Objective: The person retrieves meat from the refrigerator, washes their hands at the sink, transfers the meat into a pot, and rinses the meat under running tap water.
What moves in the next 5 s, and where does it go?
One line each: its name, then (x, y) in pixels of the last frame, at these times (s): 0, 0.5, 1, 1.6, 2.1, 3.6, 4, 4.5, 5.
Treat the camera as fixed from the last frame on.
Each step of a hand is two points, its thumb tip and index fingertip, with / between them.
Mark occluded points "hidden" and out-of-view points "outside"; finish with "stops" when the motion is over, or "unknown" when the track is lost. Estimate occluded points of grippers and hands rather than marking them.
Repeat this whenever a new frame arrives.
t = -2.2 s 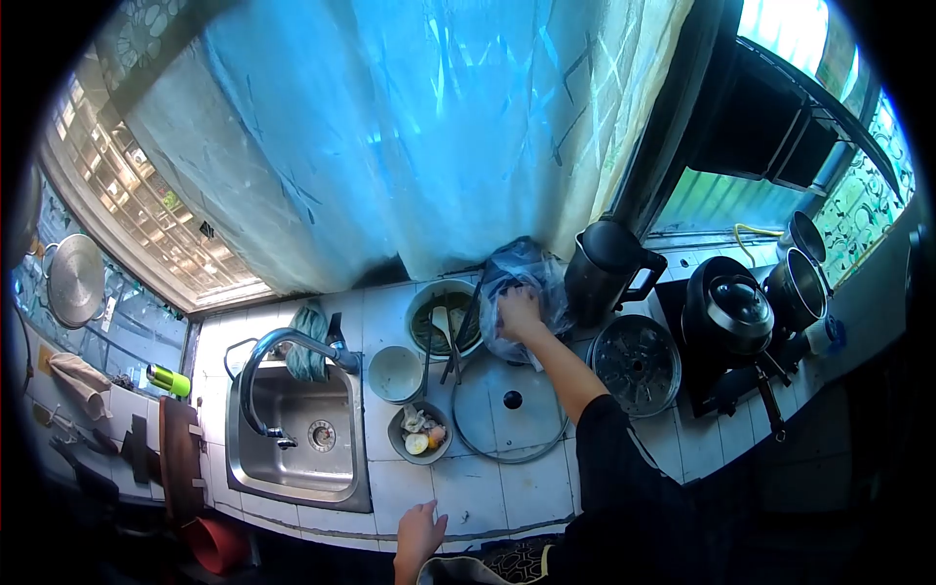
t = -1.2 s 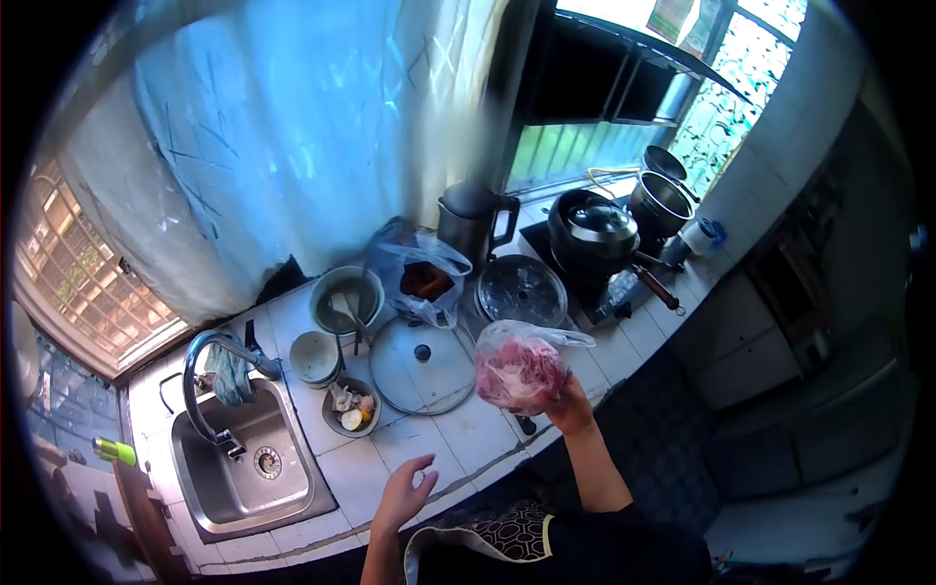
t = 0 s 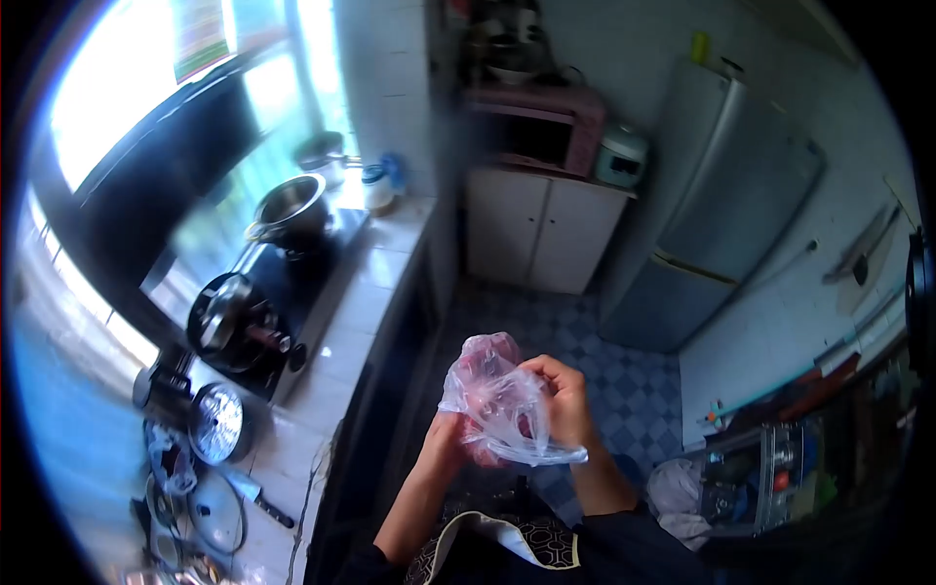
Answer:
clear plastic bag of pink raw meat: (494, 401) (590, 312) (662, 267) (668, 225) (656, 221) (637, 213) (682, 232) (713, 223) (715, 223)
silver upper refrigerator door: (746, 190) (746, 190) (746, 190) (746, 190) (746, 190) (785, 221) (802, 312) stops
left hand: (452, 408)/(473, 390) (552, 246)/(573, 262) (633, 151)/(644, 155) (663, 172)/(671, 181) (676, 191)/(654, 181) (653, 168)/(661, 174) (696, 181)/(700, 186) (735, 175)/(735, 178) (738, 183)/(738, 185)
right hand: (516, 385)/(515, 375) (657, 218)/(641, 215) (725, 192)/(709, 179) (714, 162)/(698, 153) (686, 161)/(672, 159) (699, 207)/(703, 207) (695, 202)/(715, 193) (719, 205)/(717, 207) (739, 204)/(748, 204)

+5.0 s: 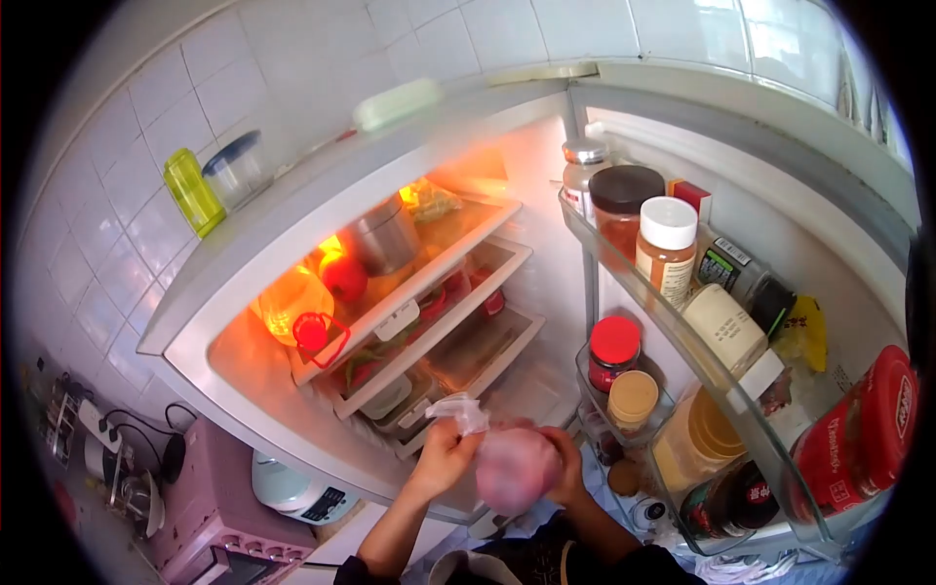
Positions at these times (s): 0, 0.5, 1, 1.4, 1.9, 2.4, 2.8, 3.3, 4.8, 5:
clear plastic bag of pink raw meat: (512, 465) (516, 421) (449, 361) (454, 375) (462, 394) (469, 412) (469, 412) (469, 412) hidden hidden
silver upper refrigerator door: (731, 329) (731, 329) (731, 329) (731, 329) (731, 329) (731, 329) (734, 301) (663, 312) hidden hidden
left hand: (480, 433)/(483, 437) (491, 429)/(498, 405) (458, 370)/(434, 349) (445, 384)/(423, 359) (471, 470)/(471, 461) outside/(486, 577) outside outside unknown
right hand: (522, 471)/(540, 437) (541, 406)/(519, 402) (420, 329)/(422, 314) (399, 353)/(401, 336) (387, 341)/(387, 326) (555, 472)/(556, 457) (792, 563)/(820, 538) outside unknown

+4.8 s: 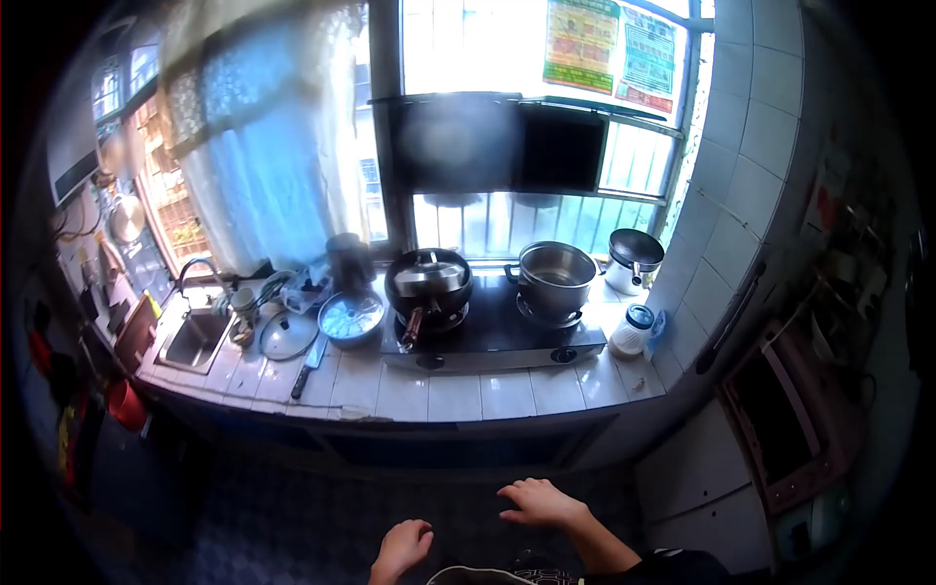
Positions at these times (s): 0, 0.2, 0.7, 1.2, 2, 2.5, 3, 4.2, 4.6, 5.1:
stainless steel pot with two black handles: (556, 278) (556, 278) (556, 278) (556, 278) (556, 278) (556, 278) (556, 278) (557, 279) (557, 306) (479, 412)
pale egg: hidden hidden (556, 287) (559, 289) hidden hidden (844, 344) hidden hidden hidden
left hand: (435, 535)/(430, 528) (448, 487)/(445, 483) (523, 364)/(517, 363) (520, 361)/(515, 358) unknown
right hand: (506, 511)/(505, 490) (534, 423)/(537, 409) (557, 258)/(553, 256) (555, 308)/(549, 306) unknown

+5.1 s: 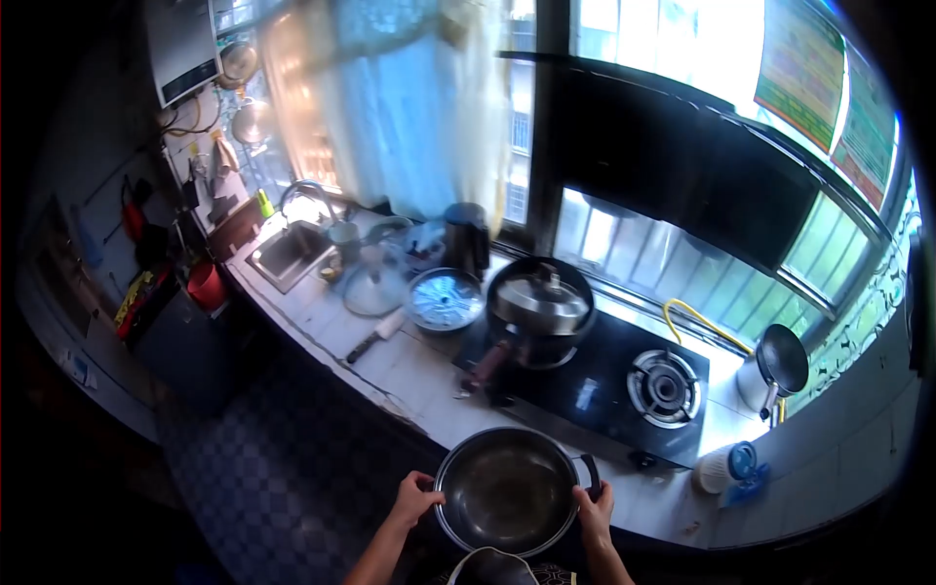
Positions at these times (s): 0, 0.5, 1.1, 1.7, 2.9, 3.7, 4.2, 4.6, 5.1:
stainless steel pot with two black handles: (506, 491) (288, 428) (220, 317) (241, 249) (260, 208) (292, 248) stops
left hand: (444, 498)/(433, 481) (242, 437)/(245, 432) (179, 335)/(184, 331) (213, 234)/(219, 232) (268, 201)/(277, 200) (285, 239)/(284, 240) (287, 240)/(291, 240) stops
right hand: (575, 488)/(590, 482) (331, 403)/(351, 401) (254, 298)/(262, 301) (270, 260)/(268, 262) (255, 227)/(253, 228) (334, 219)/(335, 221) (348, 214)/(351, 215) (293, 285)/(302, 285) (296, 248)/(293, 247)

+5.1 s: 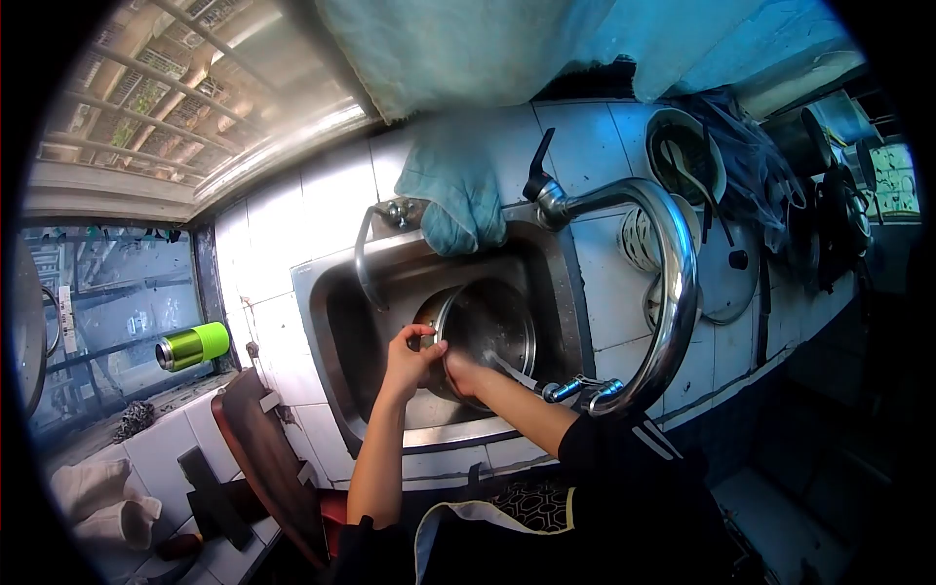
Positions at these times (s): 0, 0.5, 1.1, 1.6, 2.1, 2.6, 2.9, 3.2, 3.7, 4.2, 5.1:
stainless steel pot with two black handles: (477, 339) (492, 359) (527, 417) (516, 429) (517, 436) (521, 429) (519, 437) (508, 430) (495, 425) (507, 431) (539, 385)
left hand: (447, 343)/(435, 333) (459, 357)/(459, 350) (430, 448)/(443, 440) (435, 472)/(447, 461) (429, 462)/(440, 458) (438, 463)/(447, 454) (435, 468)/(445, 461) (431, 464)/(440, 456) (422, 465)/(429, 460) (417, 449)/(425, 447) (470, 373)/(462, 361)
right hand: (439, 334)/(428, 340) (491, 384)/(478, 371) (493, 369)/(490, 353) (473, 438)/(485, 445) (554, 366)/(528, 350) (467, 404)/(473, 372) (508, 418)/(487, 387) (534, 442)/(549, 407) (453, 469)/(464, 449) (503, 370)/(479, 366) (619, 374)/(655, 325)

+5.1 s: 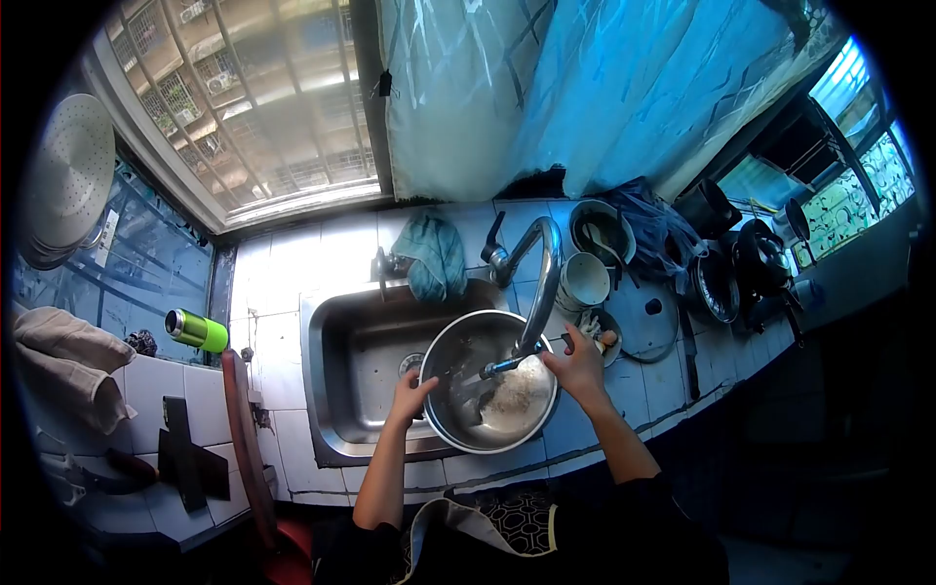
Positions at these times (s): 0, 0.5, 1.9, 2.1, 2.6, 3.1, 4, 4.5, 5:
translucent plastic bag of dark red blocks: (651, 231) (651, 231) (651, 231) (651, 231) (651, 231) (651, 231) (643, 230) (711, 243) (668, 417)
stainless steel pot with two black handles: (488, 382) (486, 389) (332, 382) (327, 392) (408, 408) (483, 425) (520, 423) stops
faucet lever handle: (494, 230) (494, 230) (486, 232) (489, 246) hidden hidden (516, 235) stops
left hand: (435, 380)/(428, 377) (437, 388)/(434, 385) (402, 414)/(406, 409) (403, 434)/(404, 429) (457, 496)/(432, 507) (521, 536)/(499, 543) (532, 517)/(517, 515) (572, 491)/(562, 490) (668, 461)/(675, 414)
right hand: (546, 357)/(570, 325) (534, 363)/(560, 330) (488, 240)/(484, 217) (496, 274)/(488, 248) (492, 426)/(503, 402) (571, 440)/(566, 440) (684, 244)/(687, 232) (759, 207)/(754, 199) (825, 331)/(820, 334)

